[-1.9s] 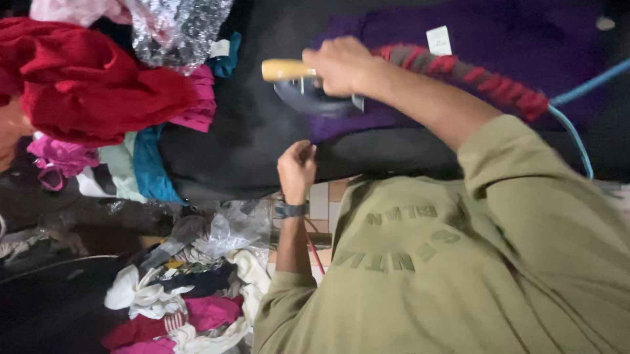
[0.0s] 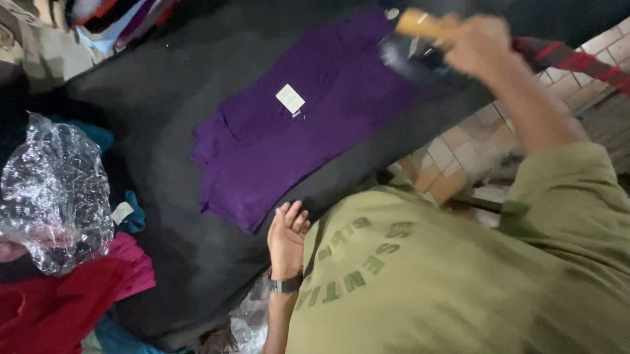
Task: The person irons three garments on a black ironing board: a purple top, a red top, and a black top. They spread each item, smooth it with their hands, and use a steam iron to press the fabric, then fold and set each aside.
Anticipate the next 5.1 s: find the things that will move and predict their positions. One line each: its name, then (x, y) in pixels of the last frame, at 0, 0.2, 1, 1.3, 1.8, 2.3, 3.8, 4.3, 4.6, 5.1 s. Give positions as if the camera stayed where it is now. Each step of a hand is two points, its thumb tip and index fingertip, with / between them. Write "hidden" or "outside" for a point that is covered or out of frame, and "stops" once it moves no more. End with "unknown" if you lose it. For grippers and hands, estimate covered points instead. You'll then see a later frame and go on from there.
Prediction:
purple top with white tag: (300, 120) (300, 120) (306, 121) (305, 116) outside outside outside outside stops
steam iron with wooden handle: (425, 47) (480, 16) outside stops
crinkled clear plastic bag: (57, 195) (57, 195) (57, 195) (57, 195) (57, 195) (57, 195) (57, 195) (57, 195) (57, 195) (243, 169)
left hand: (277, 213)/(288, 204) (260, 221)/(274, 208) (231, 220)/(245, 215) (219, 208)/(228, 209) outside outside (332, 111)/(318, 107) (295, 112)/(281, 106) (158, 162)/(130, 168) (223, 183)/(223, 178)
right hand: (443, 49)/(453, 36) (480, 10)/outside (399, 93)/(404, 95) (389, 88)/(389, 90) outside outside outside (323, 131)/(311, 108) (331, 188)/(317, 166) (329, 178)/(318, 157)

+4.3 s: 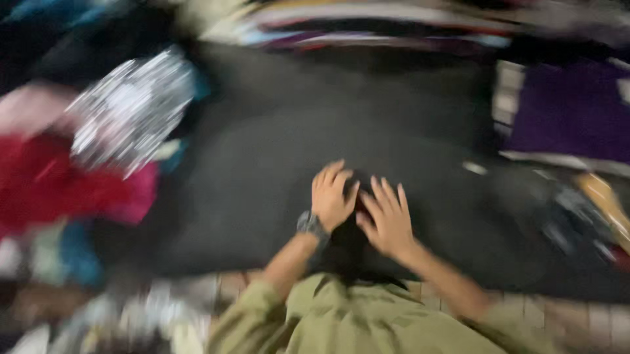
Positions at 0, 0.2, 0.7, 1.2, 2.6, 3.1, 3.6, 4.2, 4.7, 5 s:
crinkled clear plastic bag: (133, 110) (133, 110) (275, 199) hidden hidden hidden hidden hidden hidden hidden
red top: (54, 182) (54, 182) (54, 182) (64, 163) (389, 181) (315, 250) (366, 207) (347, 187) (356, 203) (439, 249)
left hand: (352, 183)/(346, 171) (225, 139)/(203, 129) (259, 195)/(262, 189) (69, 119)/(37, 102) (329, 188)/(319, 172) outside (207, 219)/(179, 210) (260, 242)/(250, 249) (306, 248)/(296, 250) (309, 243)/(298, 239)
right hand: (362, 213)/(367, 190) (334, 258)/(336, 231) (338, 247)/(342, 225) (337, 245)/(342, 222) (394, 193)/(405, 179) unknown

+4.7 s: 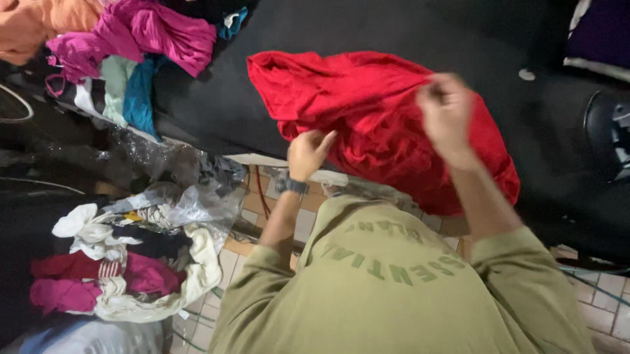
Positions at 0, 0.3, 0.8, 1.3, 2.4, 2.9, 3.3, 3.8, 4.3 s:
red top: (389, 123) (465, 146) (541, 172) (395, 112) (370, 129) (372, 148) (375, 49) (395, 76) (378, 169)
left hand: (333, 132)/(322, 136) (337, 128)/(326, 123) (347, 137)/(344, 129) outside (312, 62)/(298, 39) (52, 2)/outside outside outside outside
right hand: (427, 90)/(424, 88) outside/(609, 58) outside outside (469, 158)/(489, 158) unknown

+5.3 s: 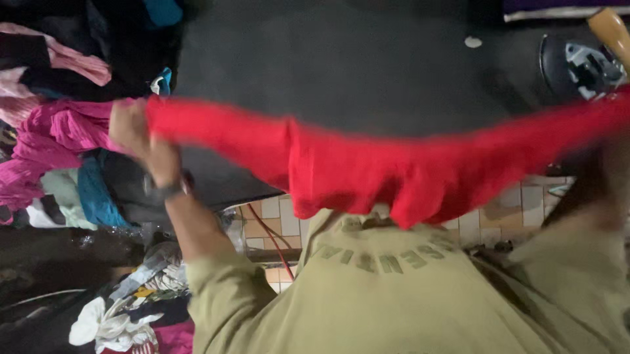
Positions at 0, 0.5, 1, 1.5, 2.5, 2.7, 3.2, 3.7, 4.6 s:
red top: (369, 172) (364, 107) (372, 105) (372, 113) (367, 114) (375, 119) (365, 123) (365, 110) (364, 118)
left hand: (153, 92)/(141, 111) (288, 125)/(267, 121) (275, 143)/(275, 148) (263, 156)/(265, 158) (304, 58)/(304, 49) (298, 115)/(298, 114) (315, 61)/(306, 85) (311, 36)/(301, 41) (293, 78)/(280, 67)

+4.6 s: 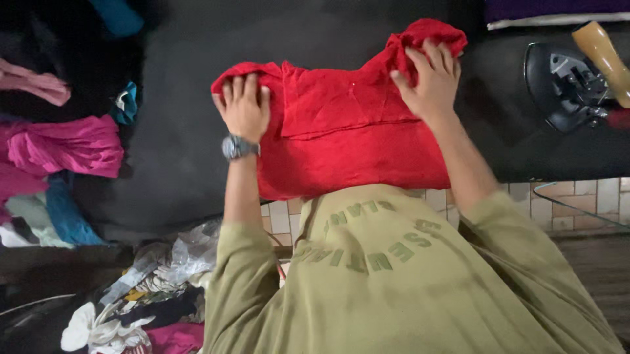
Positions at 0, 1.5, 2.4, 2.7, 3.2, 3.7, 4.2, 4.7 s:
red top: (345, 126) (350, 156) (352, 139) (351, 133) (357, 189) (359, 194) (354, 142) (348, 133)
left hand: (268, 85)/(254, 73) (315, 247)/(312, 239) (263, 159)/(239, 154) (266, 183)/(259, 186) (195, 248)/(189, 248) (157, 274)/(164, 264) (205, 118)/(201, 116) (229, 119)/(218, 121)
right hand: (398, 73)/(413, 52) (400, 230)/(406, 223) (445, 145)/(472, 132) (452, 169)/(457, 171) (538, 220)/(555, 215) (615, 234)/(608, 211) (519, 70)/(530, 56) (471, 84)/(488, 83)

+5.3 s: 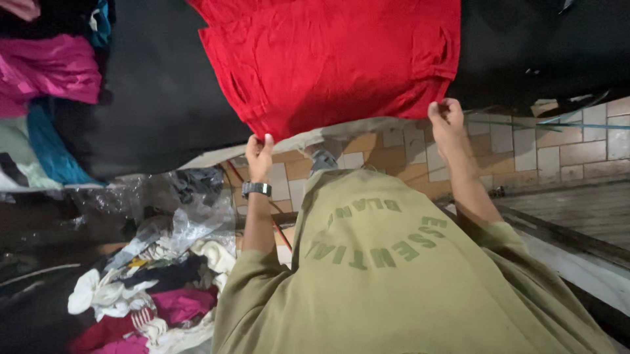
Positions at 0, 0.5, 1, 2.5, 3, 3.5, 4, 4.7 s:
red top: (337, 59) (346, 99) (335, 66) (323, 6) (328, 10) (331, 22) (329, 22) (320, 28)
left hand: (269, 127)/(269, 129) (231, 188)/(230, 179) (186, 133)/(189, 130) (208, 67)/(207, 71) (218, 76)/(203, 71) (245, 95)/(236, 98) (227, 95)/(212, 91) (225, 93)/(212, 94)
right hand: (429, 100)/(432, 97) (478, 140)/(481, 131) (534, 78)/(526, 75) (461, 4)/(461, 14) (458, 36)/(473, 29) (438, 53)/(440, 56) (461, 56)/(468, 54) outside

